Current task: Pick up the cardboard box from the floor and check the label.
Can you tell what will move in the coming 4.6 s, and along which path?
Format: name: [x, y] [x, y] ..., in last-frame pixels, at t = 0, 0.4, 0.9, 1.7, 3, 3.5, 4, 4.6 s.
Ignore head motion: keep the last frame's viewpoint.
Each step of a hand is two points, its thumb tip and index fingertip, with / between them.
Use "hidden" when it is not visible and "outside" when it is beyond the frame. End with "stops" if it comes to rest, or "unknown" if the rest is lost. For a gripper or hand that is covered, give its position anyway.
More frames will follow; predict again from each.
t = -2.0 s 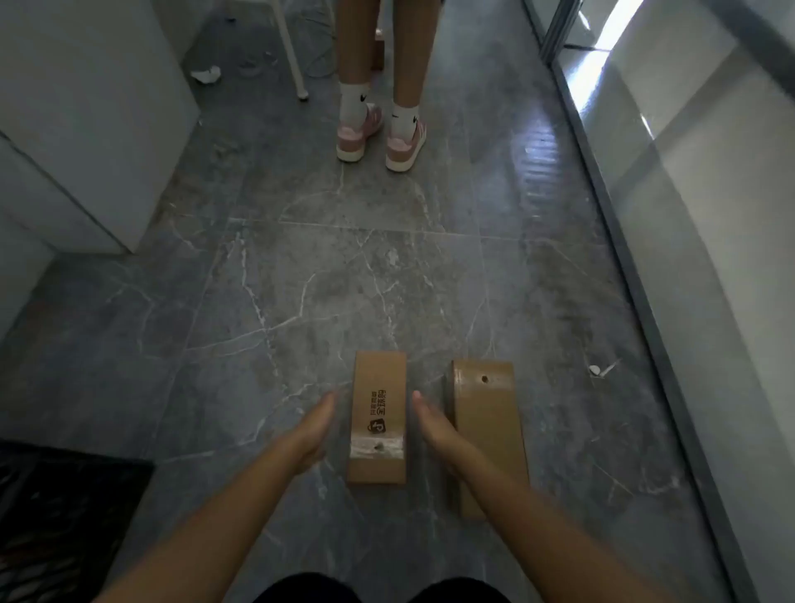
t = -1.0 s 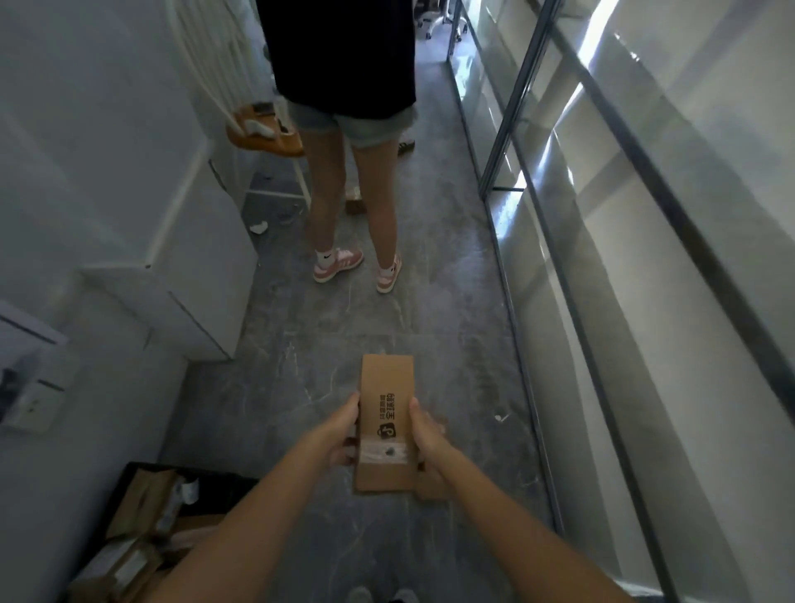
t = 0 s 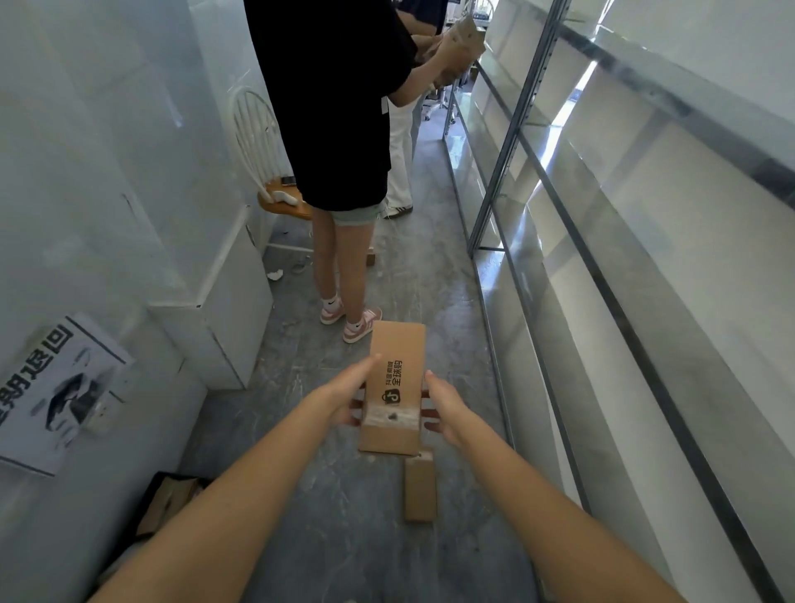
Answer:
cardboard box with black logo and 济南 note: [394, 387] [396, 377] [398, 369] [393, 372] [384, 375] [398, 374] [402, 375] [398, 404]
left hand: [383, 356]/[383, 376] [403, 358]/[363, 365] [384, 347]/[361, 343] [366, 349]/[375, 358] [396, 354]/[358, 360] [382, 348]/[376, 363] [383, 345]/[384, 366] [378, 342]/[364, 359]
right hand: [428, 371]/[411, 387] [405, 348]/[409, 373] [442, 353]/[429, 362] [431, 353]/[410, 378] [430, 354]/[409, 364] [427, 343]/[397, 356] [410, 357]/[395, 362] [404, 384]/[394, 394]

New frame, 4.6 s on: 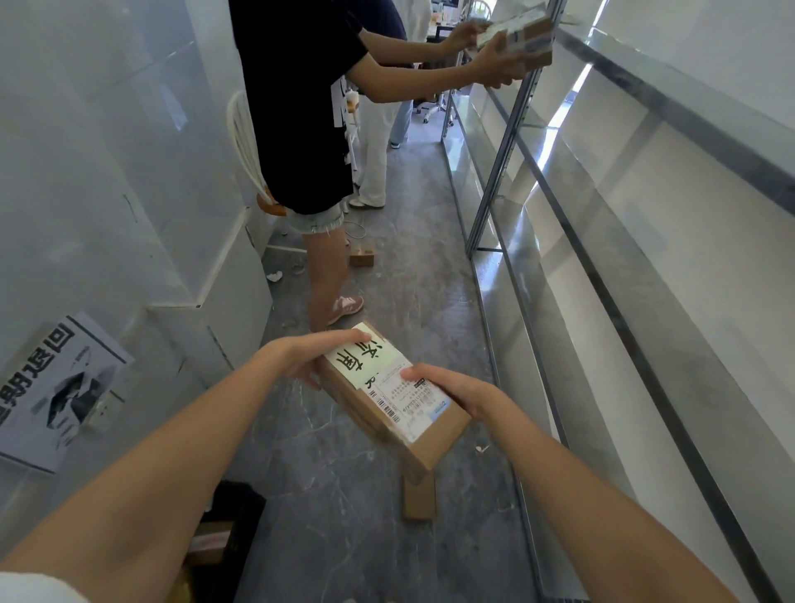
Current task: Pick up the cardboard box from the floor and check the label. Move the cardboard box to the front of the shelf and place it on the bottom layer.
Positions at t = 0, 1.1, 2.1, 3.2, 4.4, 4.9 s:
cardboard box with black logo and 济南 note: [394, 398] [390, 360] [401, 376] [588, 580] hidden hidden
left hand: [374, 336]/[361, 354] [347, 356]/[353, 371] [381, 351]/[378, 343] [588, 531]/[595, 528] unknown
right hand: [400, 378]/[390, 388] [432, 337]/[432, 344] [422, 330]/[404, 342] [667, 573]/[635, 563] unknown

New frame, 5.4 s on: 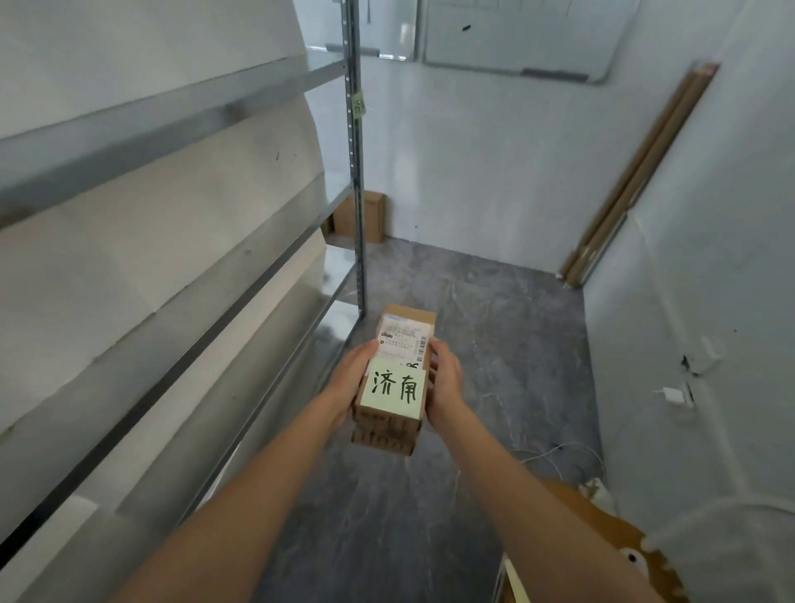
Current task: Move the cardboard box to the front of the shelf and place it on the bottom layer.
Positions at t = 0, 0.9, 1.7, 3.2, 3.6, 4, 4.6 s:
cardboard box with black logo and 济南 note: [396, 378] [450, 290] [449, 222] [394, 155] [386, 140] [404, 130] [429, 133]
left hand: [376, 345]/[392, 356] [432, 261]/[440, 280] [434, 201]/[437, 216] [378, 140]/[381, 145] [371, 127]/[376, 133] [394, 118]/[396, 126] [418, 123]/[421, 130]
right hand: [425, 342]/[421, 353] [470, 259]/[464, 273] [463, 202]/[458, 212] [392, 142]/[391, 155] [377, 128]/[375, 141] [390, 118]/[385, 131] [414, 124]/[411, 134]

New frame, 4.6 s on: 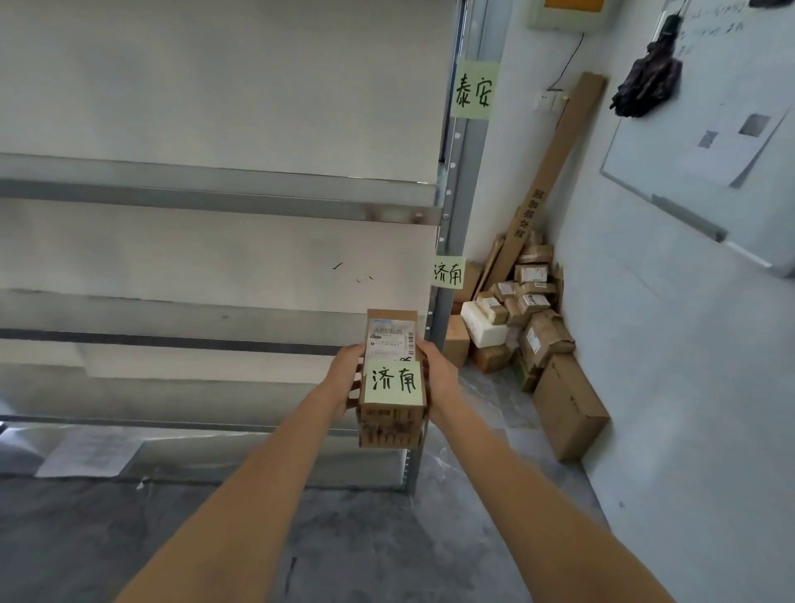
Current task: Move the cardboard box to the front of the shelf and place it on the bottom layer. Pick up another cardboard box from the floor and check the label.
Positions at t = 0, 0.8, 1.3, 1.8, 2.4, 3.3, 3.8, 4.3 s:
cardboard box with black logo and 济南 note: [393, 377] [390, 333] [380, 306] [392, 314] [394, 316] [397, 311] [397, 311] hidden
left hand: [370, 346]/[384, 361] [370, 309]/[386, 321] [371, 291]/[380, 298] [380, 308]/[387, 309] [382, 310]/[384, 309] [284, 310]/[267, 311] [167, 373]/[131, 368] outside
right hand: [410, 345]/[402, 356] [404, 328]/[397, 331] [398, 306]/[393, 307] [410, 305]/[400, 314] [413, 309]/[405, 319] [316, 294]/[316, 288] [211, 337]/[216, 344] [30, 430]/[46, 425]

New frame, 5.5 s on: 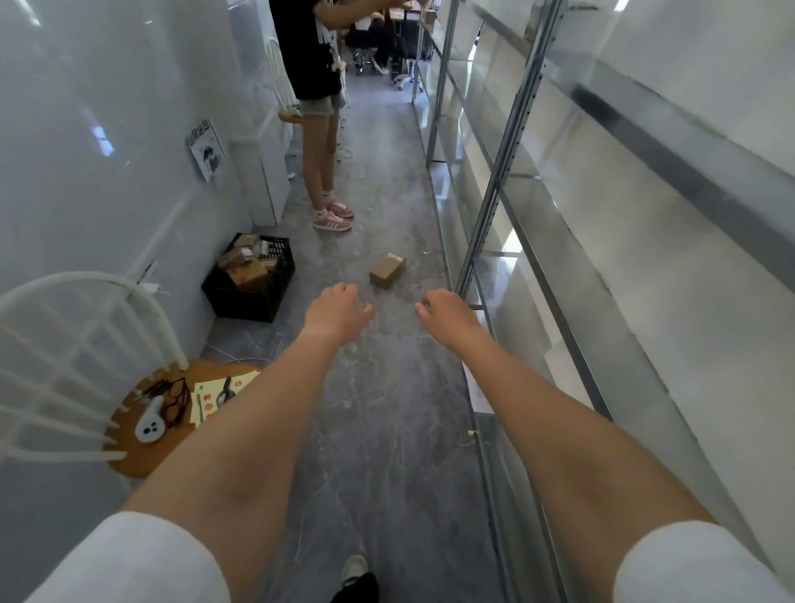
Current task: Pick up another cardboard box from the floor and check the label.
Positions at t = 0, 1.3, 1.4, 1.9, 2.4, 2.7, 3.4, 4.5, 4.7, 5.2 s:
plain cardboard box with 泰安 note: [388, 270] [388, 270] [388, 270] [388, 270] [388, 270] [388, 270] [388, 270] [383, 278] [380, 275] [371, 222]
left hand: [369, 300]/[353, 293] [381, 192]/[368, 188] [381, 186]/[368, 183] [375, 158]/[366, 159] [380, 152]/[371, 156] [376, 157]/[367, 158] [366, 213]/[359, 212] [374, 273]/[376, 277] [371, 267]/[371, 272] [361, 205]/[358, 212]
right hand: [419, 302]/[429, 317] [426, 199]/[434, 199] [424, 194]/[432, 194] [416, 168]/[424, 171] [419, 161]/[425, 163] [416, 169]/[420, 172] [403, 223]/[408, 227] [389, 279]/[390, 281] [387, 277]/[388, 279] [381, 222]/[381, 225]

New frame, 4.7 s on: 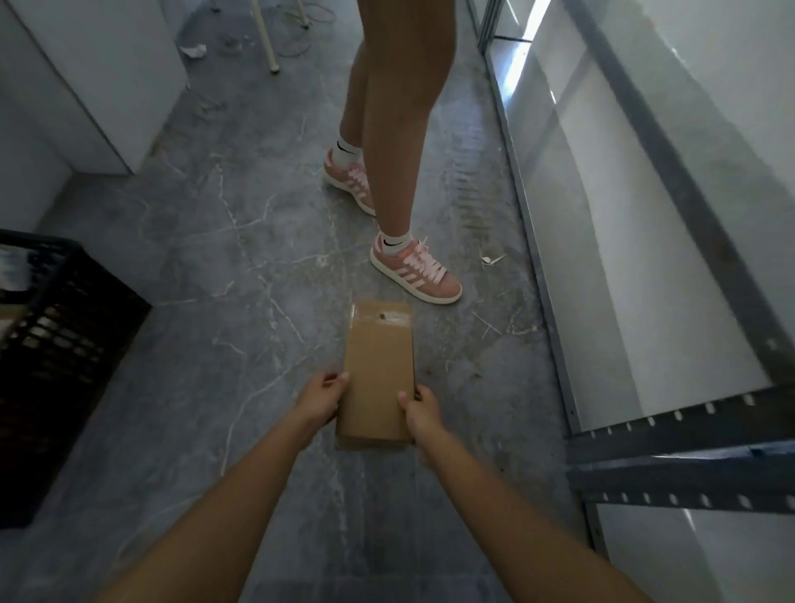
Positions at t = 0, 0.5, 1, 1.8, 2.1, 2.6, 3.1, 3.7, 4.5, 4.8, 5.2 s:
plain cardboard box with 泰安 note: [376, 373] [160, 490] hidden hidden hidden hidden hidden hidden hidden hidden hidden

